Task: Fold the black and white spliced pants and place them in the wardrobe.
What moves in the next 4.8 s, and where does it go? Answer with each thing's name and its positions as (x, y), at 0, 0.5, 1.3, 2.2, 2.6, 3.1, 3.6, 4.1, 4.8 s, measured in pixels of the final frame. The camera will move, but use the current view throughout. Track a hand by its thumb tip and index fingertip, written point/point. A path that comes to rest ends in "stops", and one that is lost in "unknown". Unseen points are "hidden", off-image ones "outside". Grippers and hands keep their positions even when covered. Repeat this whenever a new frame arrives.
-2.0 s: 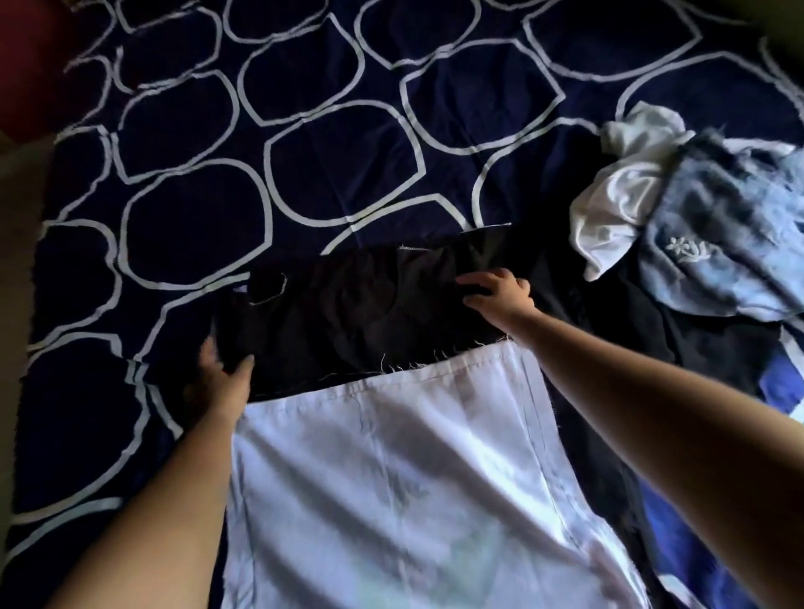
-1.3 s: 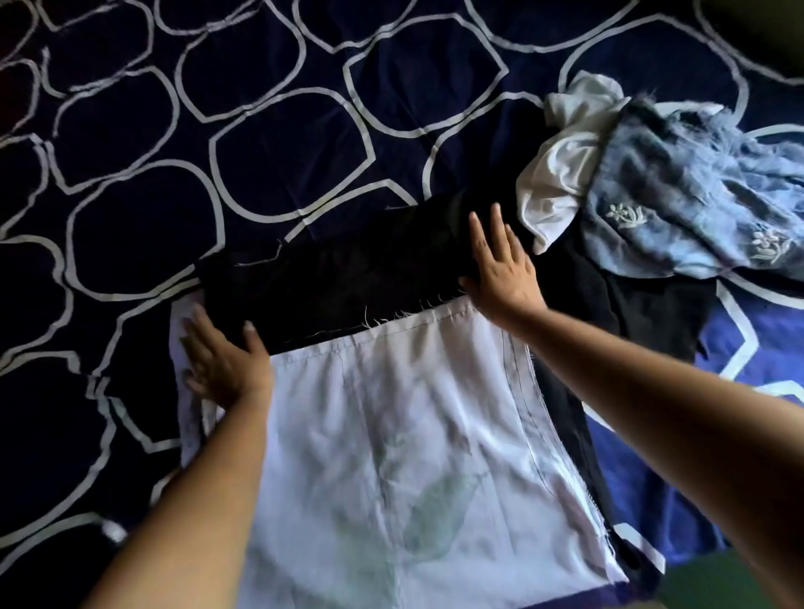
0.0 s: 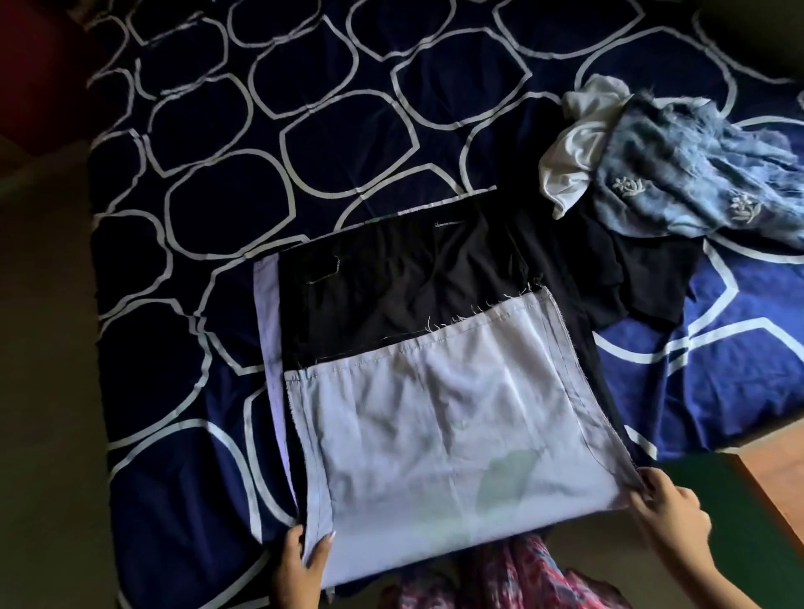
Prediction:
black and white spliced pants: (433, 389) (425, 391) (435, 377) (436, 364) (427, 367) (427, 367) (433, 368) (422, 360) (422, 360)
left hand: (333, 527)/(324, 535) (276, 448)/(260, 444) (289, 290)/(266, 276) (259, 272)/(267, 265) (285, 275)/(259, 252) (294, 320)/(273, 303) (289, 279)/(276, 263) (313, 272)/(282, 250) (371, 389)/(352, 364)
right hand: (630, 499)/(636, 482) (554, 416)/(569, 381) (419, 371)/(409, 340) (494, 252)/(496, 221) (485, 247)/(504, 215) (486, 273)/(489, 243) (468, 237)/(468, 228) (463, 257)/(471, 214) (484, 349)/(511, 321)

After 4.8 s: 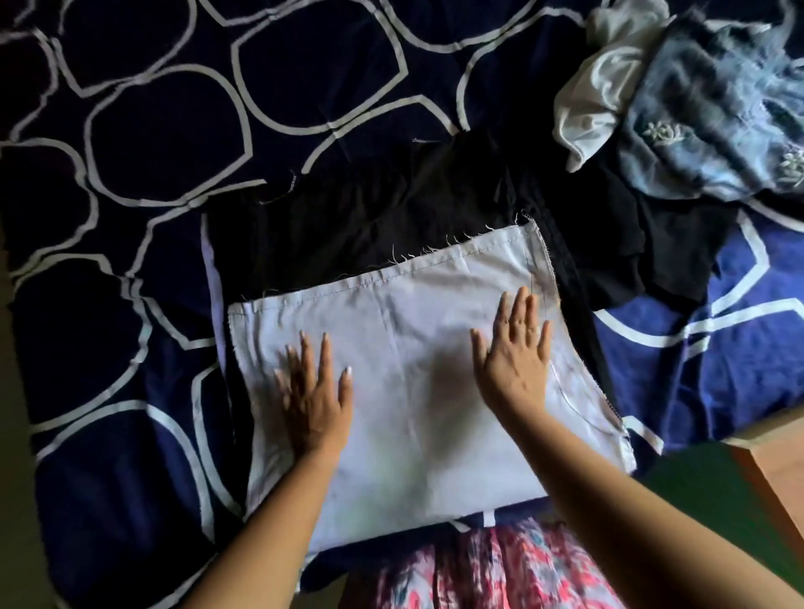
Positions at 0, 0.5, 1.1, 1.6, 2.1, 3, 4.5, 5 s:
black and white spliced pants: (404, 339) (404, 339) (404, 339) (404, 339) (404, 339) (405, 338) (513, 321) (496, 317)
left hand: (343, 371)/(321, 341) (335, 455)/(314, 426) (382, 481)/(363, 439) (248, 480)/(236, 451) (204, 390)/(214, 389) (245, 328)/(248, 312) (563, 220)/(552, 177) (479, 340)/(456, 304)
right hand: (478, 329)/(511, 296) (508, 413)/(526, 374) (429, 499)/(430, 448) (471, 518)/(453, 471) (291, 582)/(265, 590) (274, 573)/(261, 520) (611, 481)/(632, 469) (639, 478)/(663, 452)

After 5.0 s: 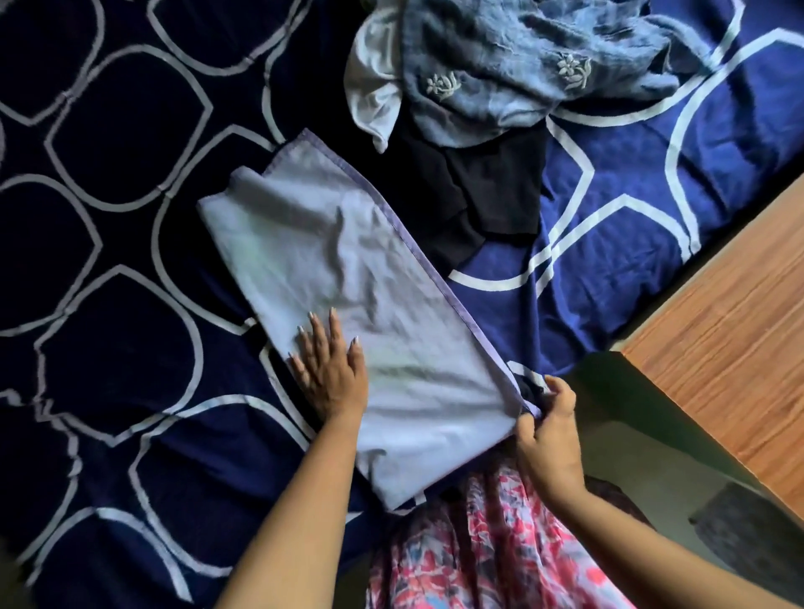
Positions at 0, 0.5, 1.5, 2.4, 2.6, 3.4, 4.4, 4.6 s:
black and white spliced pants: (364, 314) (358, 313) (326, 392) (204, 501) (204, 501) (180, 521) (186, 514) (193, 508)
left hand: (353, 343)/(326, 315) (375, 433)/(341, 416) (218, 533)/(211, 515) (189, 539)/(169, 507) (210, 528)/(191, 499) (267, 449)/(259, 418) (291, 486)/(292, 490) (227, 487)/(248, 487)
right hand: (527, 413)/(545, 381) (462, 412)/(460, 362) (337, 579)/(350, 574) (206, 553)/(209, 508) (293, 482)/(285, 435) (314, 457)/(320, 449) (243, 511)/(250, 502) (316, 452)/(312, 435)

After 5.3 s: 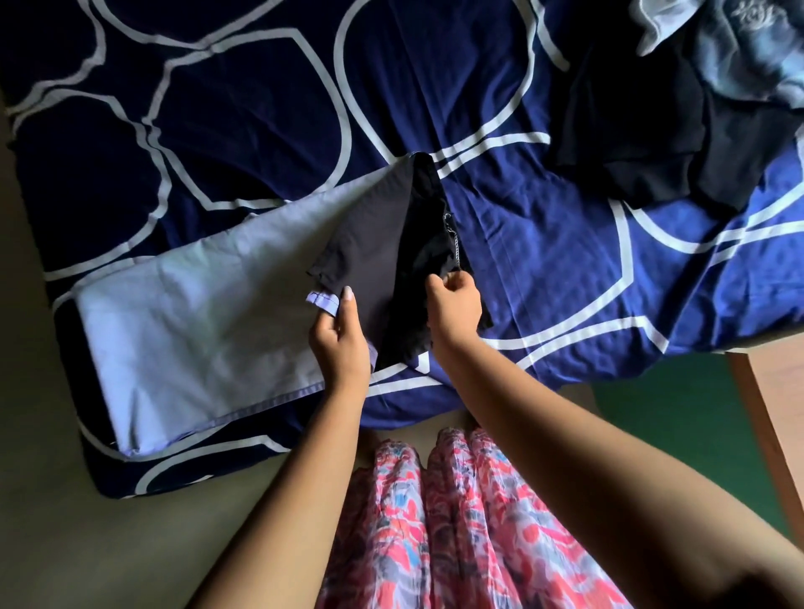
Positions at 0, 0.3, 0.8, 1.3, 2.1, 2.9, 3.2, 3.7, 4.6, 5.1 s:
black and white spliced pants: (276, 304) (276, 304) (285, 302) (285, 302) (285, 302) (291, 300) (297, 294) (333, 277) (354, 277) (345, 279)
left hand: (346, 294)/(358, 298) (379, 296)/(384, 324) (420, 311)/(412, 276) (249, 374)/(226, 347) (137, 347)/(122, 320) (90, 283)/(74, 294) (101, 284)/(96, 289) (234, 208)/(236, 199) (321, 256)/(318, 216) (289, 247)/(279, 207)
right hand: (431, 283)/(441, 292) (450, 300)/(457, 294) (503, 270)/(527, 251) (425, 312)/(441, 275) (205, 396)/(195, 354) (128, 429)/(116, 420) (143, 426)/(121, 389) (299, 392)/(306, 355) (361, 370)/(375, 336) (314, 394)/(322, 344)

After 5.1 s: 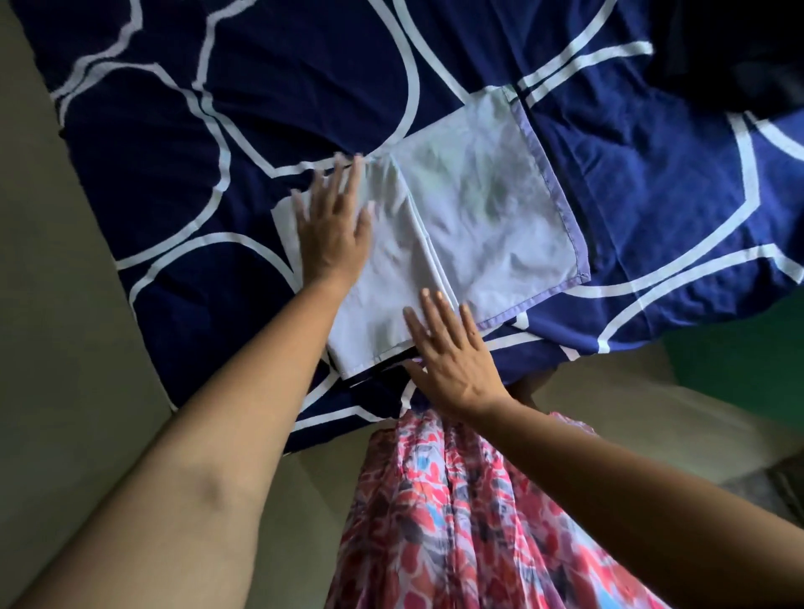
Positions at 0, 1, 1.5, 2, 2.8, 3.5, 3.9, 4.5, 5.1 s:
black and white spliced pants: (427, 236) (431, 233) (495, 211) (513, 210) (503, 196) (503, 196) (498, 204) (499, 191) hidden
left hand: (367, 206)/(352, 163) (288, 205)/(287, 190) (453, 75)/(452, 92) (518, 107)/(517, 103) (496, 208)/(481, 169) (468, 191)/(454, 148) (461, 193)/(455, 148) (400, 170)/(397, 125) unknown
right hand: (408, 359)/(410, 307) (353, 369)/(333, 361) (534, 296)/(546, 274) (610, 250)/(609, 243) (516, 241)/(527, 200) (521, 214)/(548, 161) (523, 188)/(543, 179) (516, 165)/(505, 137) unknown

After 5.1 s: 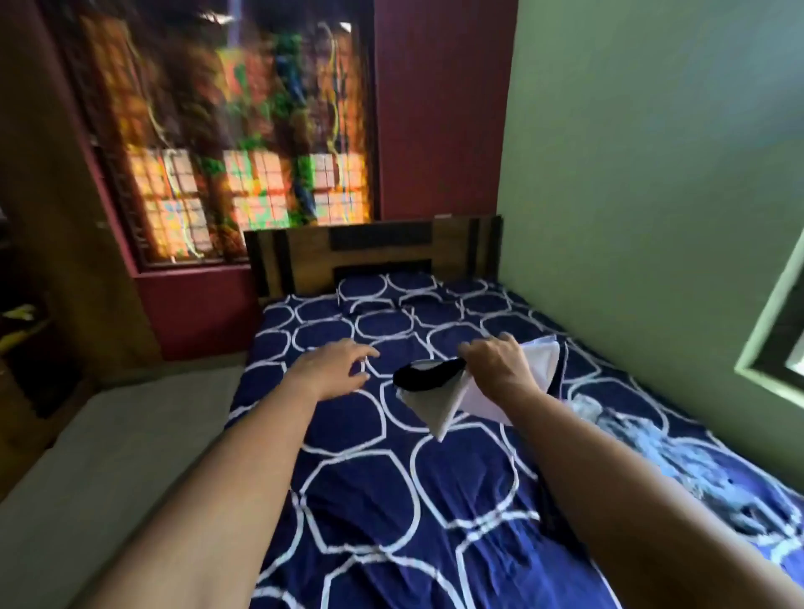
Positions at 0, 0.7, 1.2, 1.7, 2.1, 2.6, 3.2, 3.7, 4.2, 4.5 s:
black and white spliced pants: (471, 383) (489, 314) (485, 267) (393, 301) (219, 366) outside hidden hidden outside outside
left hand: (369, 372)/(378, 347) (364, 310)/(359, 284) (381, 269)/(367, 251) (303, 293)/(283, 264) outside unknown
right hand: (475, 347)/(465, 349) (485, 258)/(474, 259) (478, 216)/(457, 214) (385, 240)/(349, 219) (194, 299)/(157, 291) unknown

